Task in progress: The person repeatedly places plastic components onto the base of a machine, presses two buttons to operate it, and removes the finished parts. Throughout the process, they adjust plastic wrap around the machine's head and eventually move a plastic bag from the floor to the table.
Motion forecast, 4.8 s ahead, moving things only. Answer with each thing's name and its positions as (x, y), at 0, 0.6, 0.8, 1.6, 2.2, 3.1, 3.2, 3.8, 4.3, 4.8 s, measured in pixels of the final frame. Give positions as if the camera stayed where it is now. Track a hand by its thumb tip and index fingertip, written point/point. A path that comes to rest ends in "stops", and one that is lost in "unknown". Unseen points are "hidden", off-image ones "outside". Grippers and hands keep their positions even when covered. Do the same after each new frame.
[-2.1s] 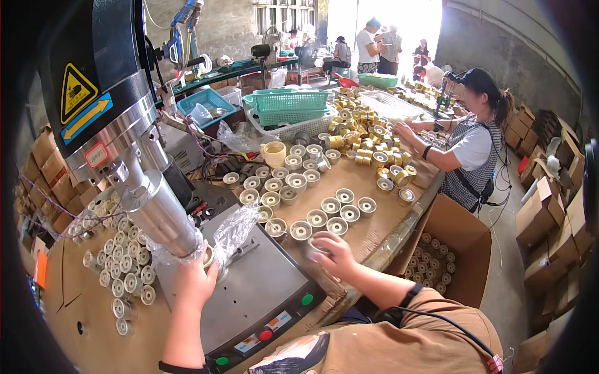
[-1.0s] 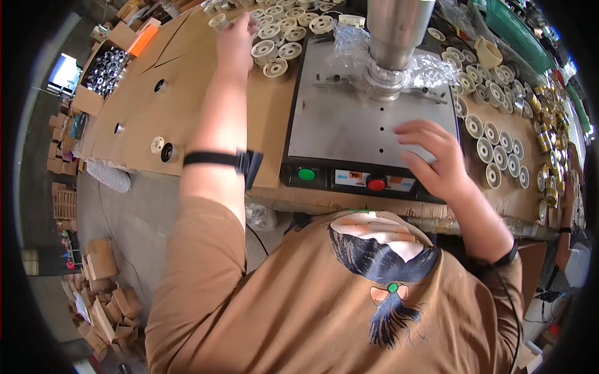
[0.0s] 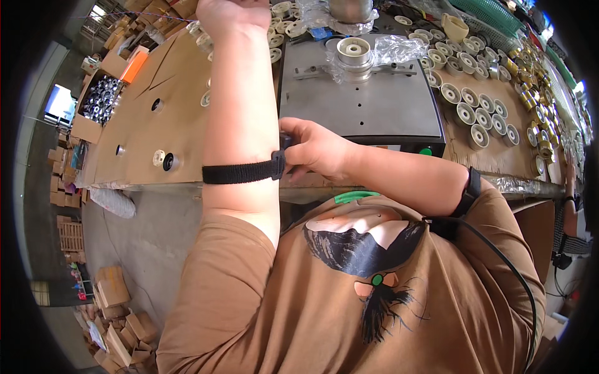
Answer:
round cream and silver plastic cap: hidden hidden hidden hidden (226, 91) (250, 103) stops
left hand: outside outside outside (255, 87)/(250, 86) (222, 74)/(219, 80) (359, 120)/(363, 97) (440, 176)/(450, 160) (424, 229)/(426, 224) (491, 211)/(487, 200) (475, 188)/(480, 182)
right hand: (280, 157)/(267, 143) (279, 167)/(258, 142) (280, 174)/(259, 153) (355, 147)/(348, 133) (412, 129)/(412, 118) (462, 75)/(463, 75) (458, 70)/(460, 71) (465, 65)/(465, 65) (451, 51)/(452, 52) (478, 35)/(474, 32)

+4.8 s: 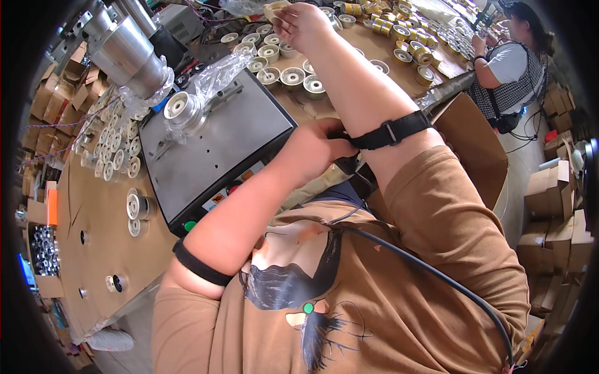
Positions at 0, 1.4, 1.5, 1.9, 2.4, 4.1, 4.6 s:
round cream and silver plastic cap: (178, 106) (178, 106) (178, 106) (183, 106) (327, 105) hidden (341, 91)
round cream and silver plastic cap: (137, 207) (137, 207) (134, 206) (136, 202) (186, 110) (313, 107) (322, 104)
round cream and silver plastic cap: hidden hidden hidden hidden (136, 206) (188, 106) (309, 84)
left hand: (350, 149)/(355, 139) (178, 194)/(170, 179) (148, 208)/(133, 199) (151, 201)/(129, 195) (193, 123)/(179, 102) (198, 118)/(186, 94) (203, 228)/(176, 197)
right hand: (284, 7)/(280, 7) (276, 113)/(271, 107) (265, 114)/(258, 105) (192, 118)/(189, 98) (333, 125)/(329, 108) (304, 111)/(302, 93) (306, 155)/(290, 120)

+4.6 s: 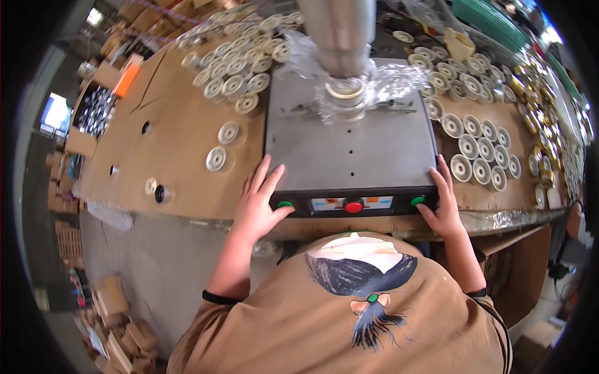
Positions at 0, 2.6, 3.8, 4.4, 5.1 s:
round cream and silver plastic cap: (217, 159) (217, 159) (217, 159) (217, 159) (388, 89)
round cream and silver plastic cap: (229, 133) (229, 133) (229, 133) (228, 136) (338, 101)
left hand: (289, 208)/(281, 165) (137, 131)/(181, 111) (273, 208)/(268, 162) (241, 144)/(227, 124) (335, 115)/(332, 80)
right hand: (422, 205)/(431, 169) (279, 238)/(246, 219) (403, 172)/(402, 125) (417, 205)/(421, 168) (380, 102)/(395, 75)

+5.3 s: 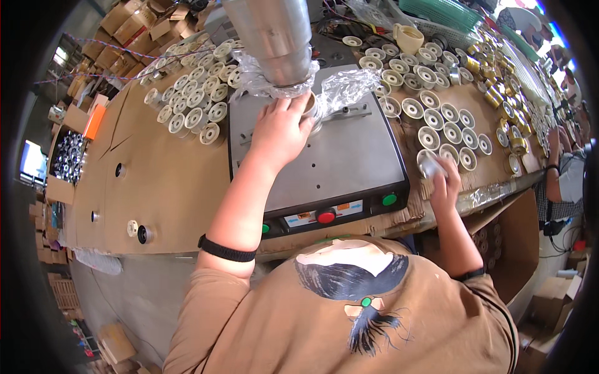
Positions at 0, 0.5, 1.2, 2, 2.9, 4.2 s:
round cream and silver plastic cap: (305, 103) (411, 144) stops
round cream and silver plastic cap: (210, 133) (210, 133) (216, 166) (304, 103) (431, 159) (431, 159)
round cream and silver plastic cap: hidden (198, 117) (198, 117) (198, 117) (198, 120) (309, 117)
left hand: (311, 123)/(305, 93) (267, 231)/(247, 188) (229, 175)/(214, 169) (306, 130)/(301, 95) (209, 132)/(197, 122) (250, 196)/(235, 161)
right hand: (434, 175)/(433, 159) (394, 205)/(393, 172) (347, 145)/(347, 114) (430, 177)/(432, 159) (377, 165)/(374, 147) (392, 208)/(393, 173)

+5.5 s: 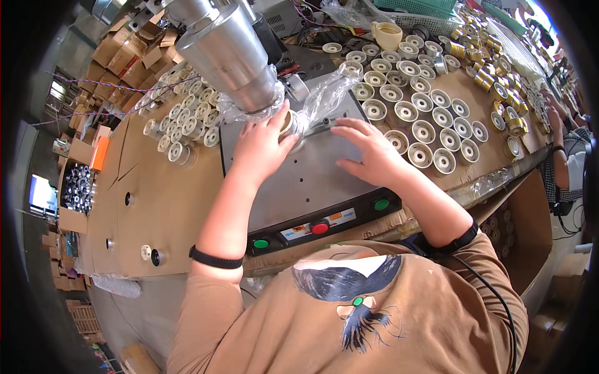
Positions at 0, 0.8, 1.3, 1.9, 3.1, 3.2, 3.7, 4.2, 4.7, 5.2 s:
round cream and silver plastic cap: (288, 122) (286, 130) (286, 130) (286, 130) (457, 134) hidden hidden hidden hidden hidden
round cream and silver plastic cap: (179, 152) (179, 152) (179, 152) (179, 152) (179, 152) (179, 152) (191, 143) (281, 123) (283, 133) (283, 133)
round cream and silver plastic cap: hidden hidden hidden hidden hidden hidden hidden (178, 156) (178, 156) (214, 159)
small dark hand tool: hidden (304, 76) (290, 79) hidden hidden hidden hidden hidden hidden hidden
left hand: (292, 138)/(284, 105) (270, 254)/(246, 209) (272, 254)/(247, 211) (273, 247)/(249, 209) (256, 238)/(241, 199) (222, 200)/(206, 177) (203, 143)/(184, 139) (294, 141)/(277, 112) (241, 184)/(229, 163) (221, 167)/(215, 162)
right hand: (342, 165)/(335, 129) (309, 86)/(302, 76) (291, 86)/(291, 82) (288, 111)/(283, 105) (455, 131)/(462, 129) (444, 130)/(448, 123) (345, 161)/(342, 148) (352, 168)/(352, 155) (387, 212)/(369, 178) (355, 161)/(349, 145)

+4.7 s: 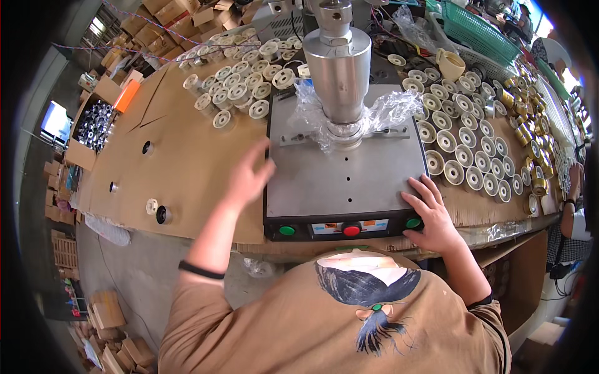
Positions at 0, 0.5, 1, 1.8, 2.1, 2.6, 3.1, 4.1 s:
round cream and silver plastic cap: (344, 128) (344, 128) (410, 137) (446, 187) (446, 187) (446, 187) (446, 187) hidden
round cream and silver plastic cap: (223, 120) (250, 134) (337, 125) (340, 131) (340, 131) (350, 115) (468, 199) (474, 199)
round cream and silver plastic cap: hidden (221, 121) (221, 121) (221, 121) (221, 126) (293, 147) (341, 118) (344, 138)
left hand: (274, 167)/(266, 143) (253, 144)/(248, 138) (337, 142)/(332, 113) (258, 164)/(242, 135) (231, 131)/(220, 124) (295, 163)/(287, 132) (329, 163)/(334, 116) (239, 109)/(233, 104)
right hand: (411, 232)/(405, 196) (397, 176)/(395, 159) (407, 146)/(411, 122) (413, 228)/(417, 193) (410, 223)/(414, 192) (337, 126)/(356, 95) (462, 206)/(474, 193) (404, 193)/(407, 170)

